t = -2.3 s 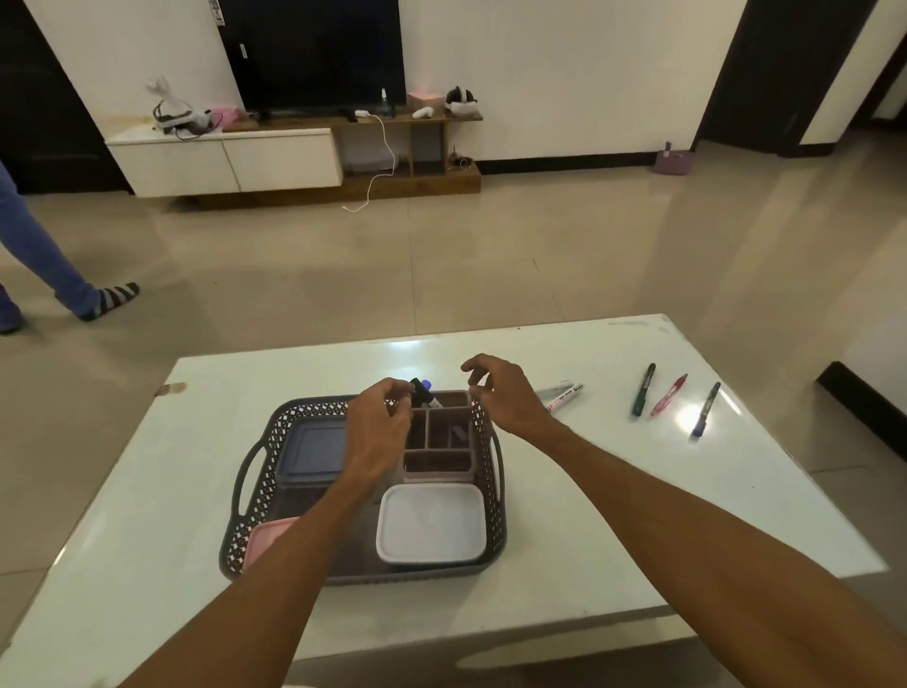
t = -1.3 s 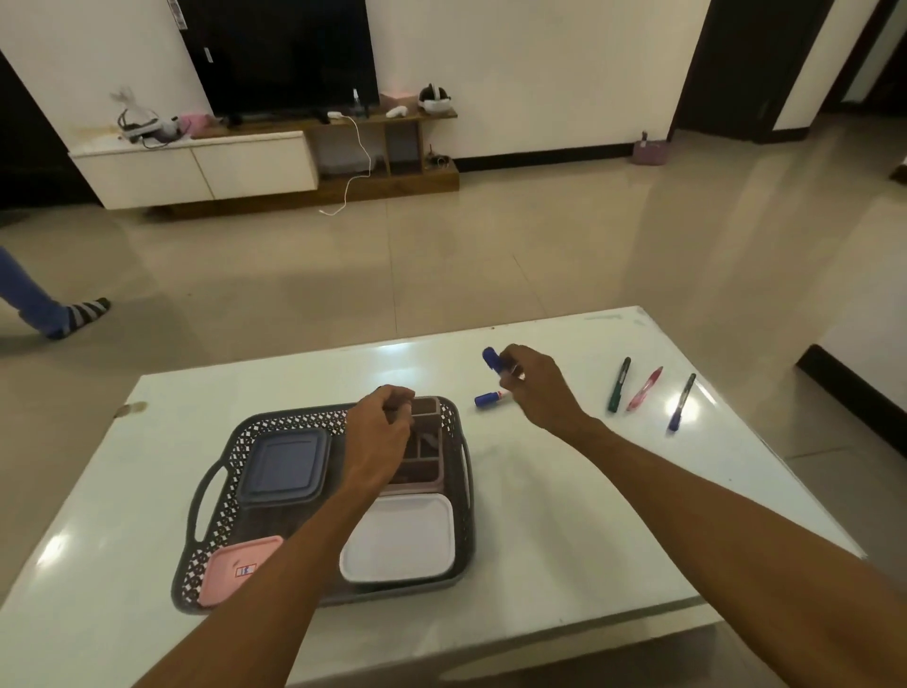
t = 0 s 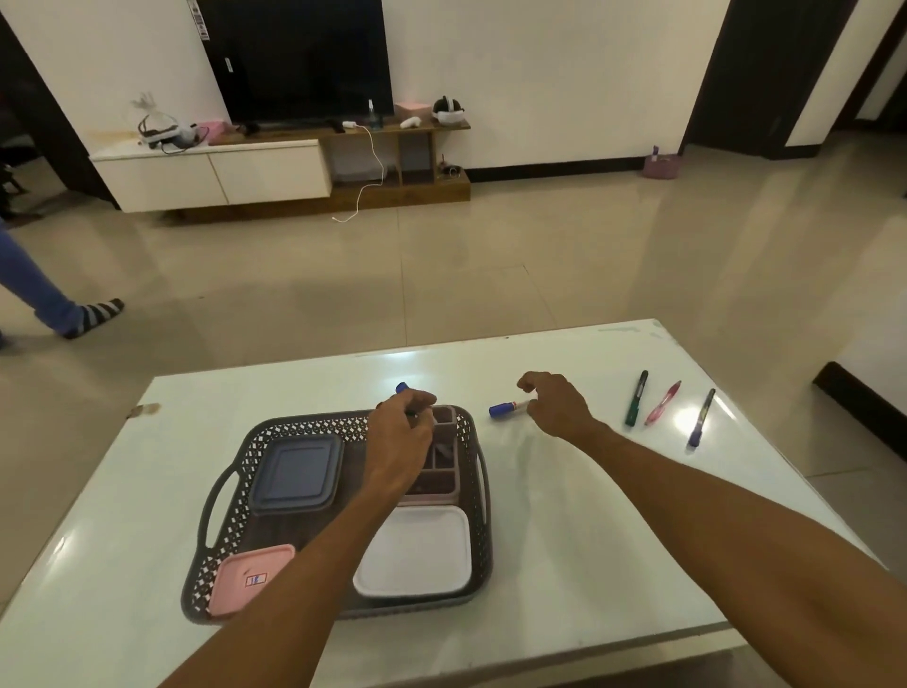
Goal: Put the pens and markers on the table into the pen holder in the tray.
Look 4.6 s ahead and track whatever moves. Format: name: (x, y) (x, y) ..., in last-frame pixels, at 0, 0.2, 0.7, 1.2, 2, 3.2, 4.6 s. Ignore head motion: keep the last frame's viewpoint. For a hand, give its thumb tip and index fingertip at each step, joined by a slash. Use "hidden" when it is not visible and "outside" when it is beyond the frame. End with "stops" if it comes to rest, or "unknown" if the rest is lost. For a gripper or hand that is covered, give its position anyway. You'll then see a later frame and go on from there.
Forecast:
white marker with blue cap: (513, 409) (511, 407) (482, 363) (433, 390) (424, 389) stops
blue pen: (701, 418) (701, 418) (701, 418) (701, 418) (701, 418) (670, 400) (426, 475)
left hand: (425, 411)/(434, 400) (429, 410)/(439, 400) (408, 407)/(419, 398) (376, 412)/(386, 403) (499, 415)/(511, 409) (566, 425)/(580, 423) (366, 452)/(375, 437)
right hand: (537, 404)/(523, 387) (532, 421)/(516, 402) (479, 363)/(484, 353) (440, 403)/(444, 390) (631, 416)/(620, 409) (693, 411)/(692, 413) (450, 483)/(439, 456)

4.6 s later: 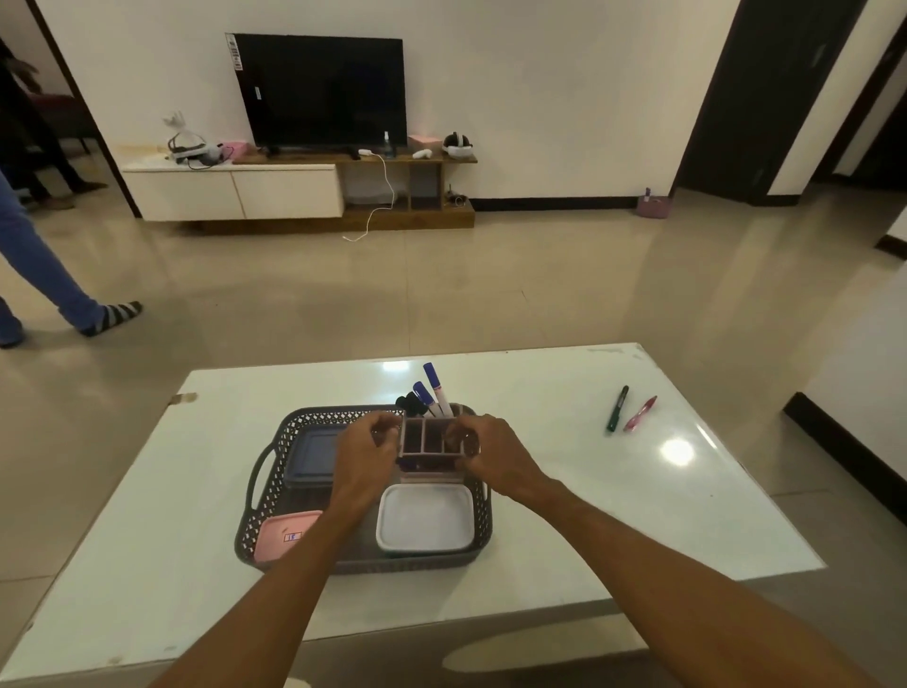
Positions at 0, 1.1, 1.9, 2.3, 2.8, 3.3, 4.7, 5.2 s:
blue pen: (437, 460) (408, 459) stops
green pen: (616, 409) (608, 412) (456, 411) (435, 462) (410, 465) stops
pink pen: (641, 413) (641, 413) (641, 413) (641, 413) (641, 413) (641, 414) (441, 441) (421, 463)
left hand: (393, 432)/(401, 421) (526, 425)/(537, 422) (419, 416)/(431, 408) (399, 426)/(407, 414) (472, 420)/(481, 412) (539, 426)/(550, 422) (378, 422)/(385, 412) (387, 415)/(395, 405)
right hand: (459, 463)/(451, 440) (623, 411)/(607, 411) (448, 430)/(454, 417) (452, 459)/(449, 440) (596, 438)/(590, 430) (649, 431)/(630, 416) (444, 455)/(443, 446) (483, 432)/(480, 426)

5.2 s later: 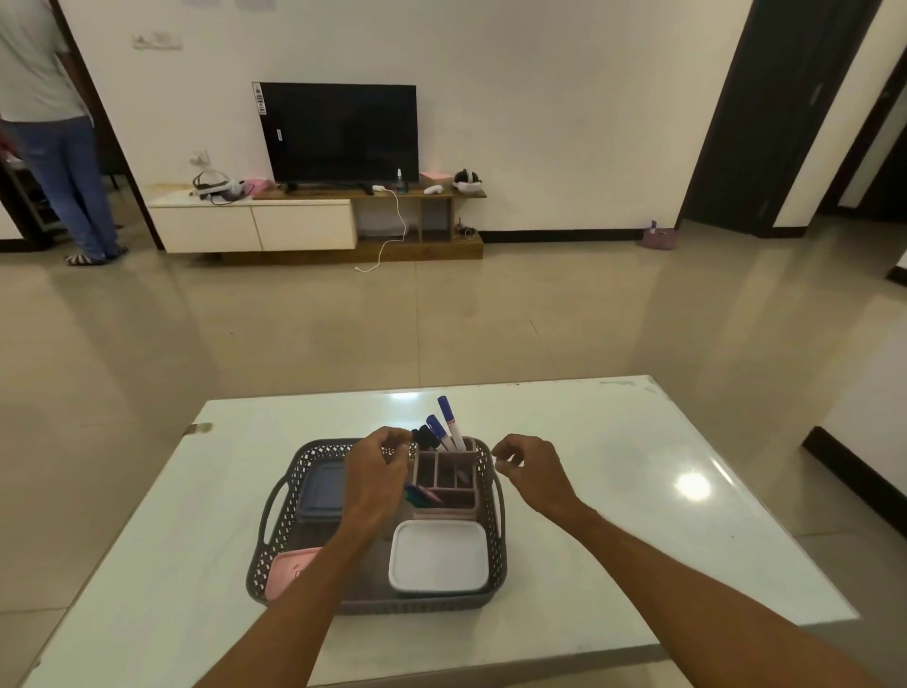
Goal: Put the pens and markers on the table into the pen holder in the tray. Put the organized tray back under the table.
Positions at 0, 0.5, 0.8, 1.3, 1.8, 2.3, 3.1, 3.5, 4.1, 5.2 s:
blue and yellow glue stick: hidden hidden hidden (425, 426) (424, 443) (466, 397) (466, 492) (463, 508) outside outside
left hand: (402, 448)/(410, 438) (383, 437)/(392, 428) (379, 411)/(388, 404) (383, 405)/(393, 398) (369, 423)/(377, 411) (383, 449)/(390, 437) (405, 489)/(408, 481) (401, 490)/(406, 481) (396, 488)/(401, 476) (270, 575)/(278, 547)
right hand: (497, 465)/(494, 460) (490, 427)/(485, 423) (463, 422)/(458, 417) (457, 427)/(444, 421) (428, 439)/(420, 439) (468, 395)/(463, 376) (465, 472)/(460, 451) (467, 478)/(462, 464) (478, 452)/(476, 437) (494, 518)/(498, 504)

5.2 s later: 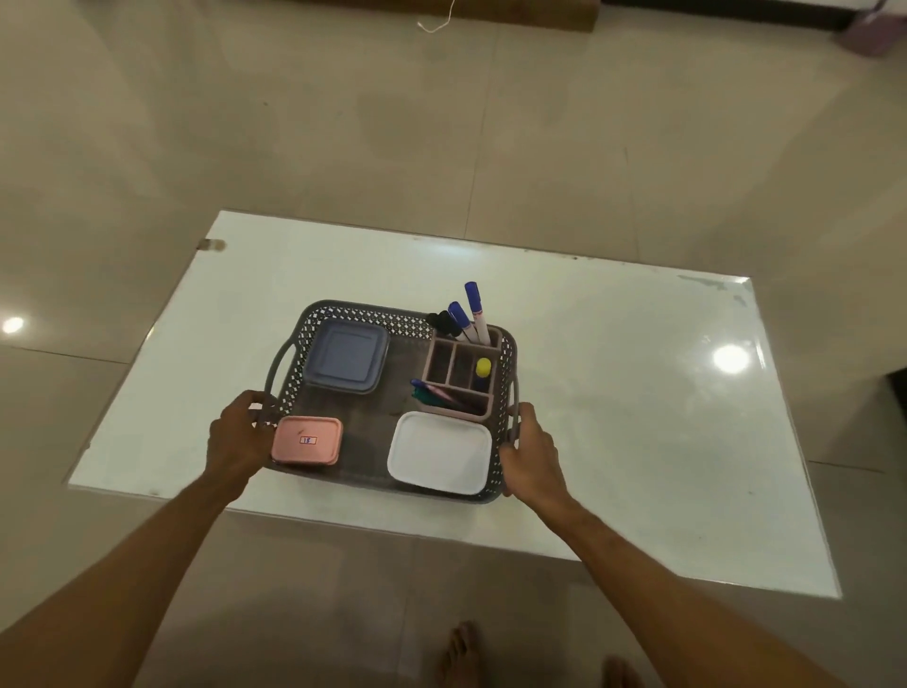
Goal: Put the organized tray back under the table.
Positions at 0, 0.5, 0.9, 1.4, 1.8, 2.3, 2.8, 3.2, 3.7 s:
gray perforated tray with handles: (393, 401) (524, 474) (647, 621) outside outside (570, 625) (572, 568) (567, 524) (548, 511)
left hand: (266, 433)/(274, 409) (369, 534)/(384, 512) outside/(500, 674) outside outside (476, 652)/(480, 644) (488, 591)/(494, 578) (502, 524)/(501, 518) (494, 504)/(479, 494)
right hand: (493, 433)/(503, 418) (690, 520)/(691, 502) (848, 687)/(842, 654) outside outside (662, 674)/(665, 652) (667, 606)/(669, 593) (667, 553)/(662, 548) (643, 526)/(645, 546)

